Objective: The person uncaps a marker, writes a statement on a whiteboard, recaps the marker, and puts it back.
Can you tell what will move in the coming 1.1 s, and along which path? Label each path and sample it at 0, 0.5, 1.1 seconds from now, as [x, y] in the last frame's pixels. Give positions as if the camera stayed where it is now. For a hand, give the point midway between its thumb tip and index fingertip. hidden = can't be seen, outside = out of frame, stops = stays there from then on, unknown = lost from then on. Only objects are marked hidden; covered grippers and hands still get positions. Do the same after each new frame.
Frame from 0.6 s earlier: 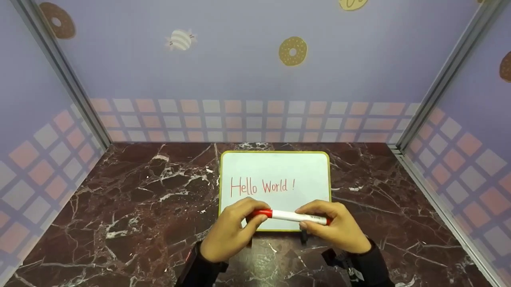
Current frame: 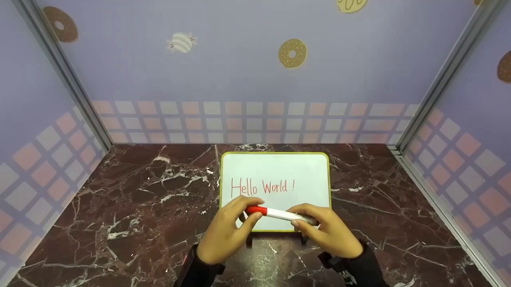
white marker with red cap: [282, 215] [315, 191] [362, 182]
left hand: [260, 205] [235, 195] [210, 201]
right hand: [288, 215] [319, 196] [360, 189]

